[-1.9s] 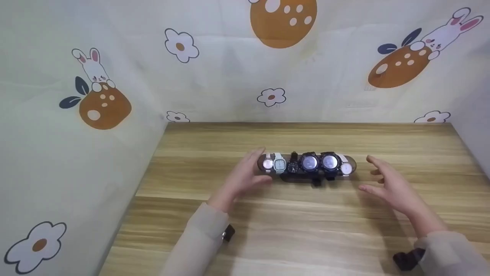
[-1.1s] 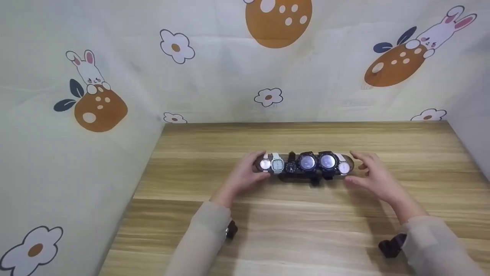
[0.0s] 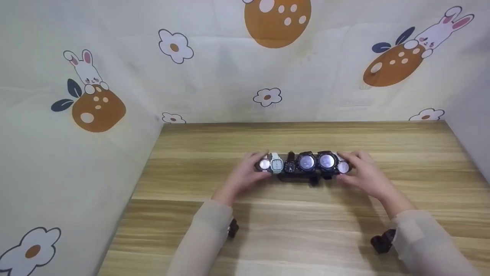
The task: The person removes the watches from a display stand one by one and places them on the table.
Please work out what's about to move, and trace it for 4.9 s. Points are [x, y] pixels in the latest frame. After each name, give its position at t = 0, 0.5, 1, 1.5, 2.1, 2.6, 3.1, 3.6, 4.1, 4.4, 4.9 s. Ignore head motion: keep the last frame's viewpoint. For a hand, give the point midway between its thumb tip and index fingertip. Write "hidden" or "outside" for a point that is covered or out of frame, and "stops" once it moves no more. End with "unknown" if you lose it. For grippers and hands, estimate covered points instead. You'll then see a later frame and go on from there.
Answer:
round white-faced watch with pale strap: [343, 166] [344, 166] [348, 167] [355, 167] [359, 174] [356, 183] [350, 195] [342, 204] [339, 209] [336, 211] [334, 214]
right hand: [336, 167] [337, 167] [342, 169] [349, 169] [354, 175] [355, 185] [350, 197] [344, 205] [341, 209] [340, 212] [338, 215]

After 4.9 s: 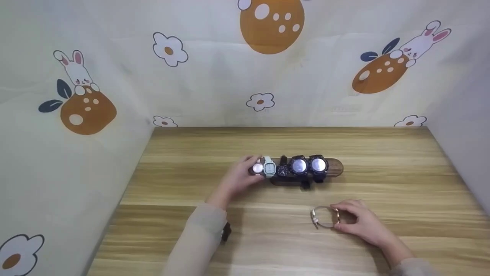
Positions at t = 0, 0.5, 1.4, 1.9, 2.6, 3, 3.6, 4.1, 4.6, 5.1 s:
right hand: [329, 218] [329, 219] [334, 205] [339, 193] [340, 183] [338, 177] [330, 172] [326, 171] [320, 170] [319, 170]

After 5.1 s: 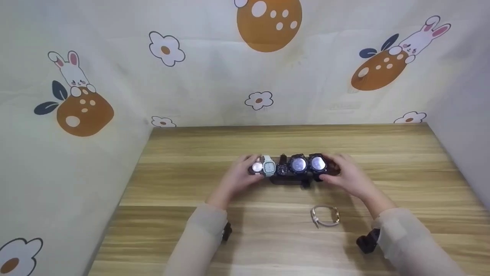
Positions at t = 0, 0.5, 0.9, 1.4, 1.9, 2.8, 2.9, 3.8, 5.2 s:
chunky black digital sports watch: [318, 165] [318, 165] [318, 165] [322, 166] [328, 166] [335, 166] [336, 166] [340, 168] [349, 183]
right hand: [319, 168] [316, 167] [314, 167] [319, 167] [326, 168] [333, 169] [333, 168] [333, 170] [345, 186]

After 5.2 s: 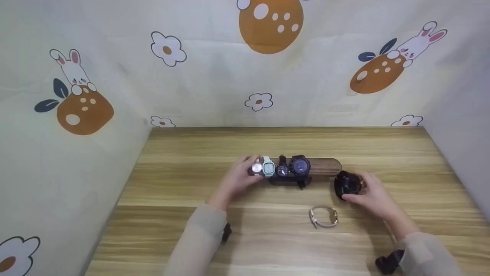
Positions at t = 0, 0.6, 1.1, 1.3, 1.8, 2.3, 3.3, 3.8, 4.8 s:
chunky black digital sports watch: [348, 185] [346, 189] [345, 192] [345, 193] [336, 193] [326, 197] [307, 203] [304, 205] [295, 211]
right hand: [344, 187] [344, 191] [344, 194] [344, 195] [338, 196] [328, 199] [309, 205] [304, 206] [299, 212]

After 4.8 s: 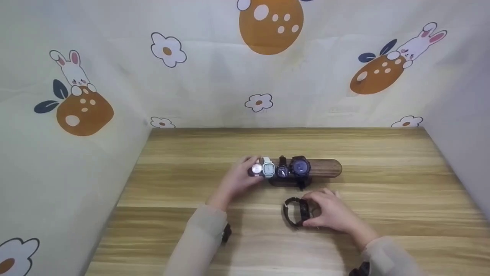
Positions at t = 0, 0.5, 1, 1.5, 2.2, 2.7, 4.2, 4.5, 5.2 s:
chunky black digital watch with long strap end: [301, 168] [301, 168] [301, 168] [301, 168] [301, 168] [300, 168] [325, 170] [327, 170] [330, 170]
right hand: [299, 213] [302, 207] [306, 193] [306, 178] [296, 167] [294, 170] [321, 171] stops

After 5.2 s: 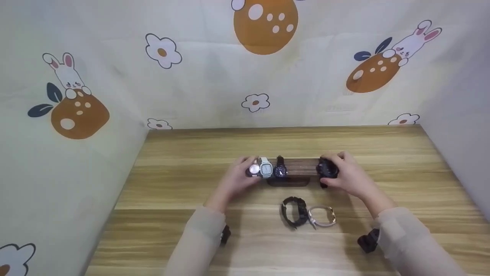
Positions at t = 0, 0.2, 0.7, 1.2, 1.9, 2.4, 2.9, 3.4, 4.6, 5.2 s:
chunky black digital watch with long strap end: [328, 169] [330, 170] [335, 170] [345, 170] [351, 177] [333, 180] [313, 184] [296, 189] [271, 202] [269, 205]
right hand: [319, 171] [321, 171] [328, 171] [336, 171] [340, 179] [328, 182] [310, 185] [295, 190] [271, 203] [266, 207]

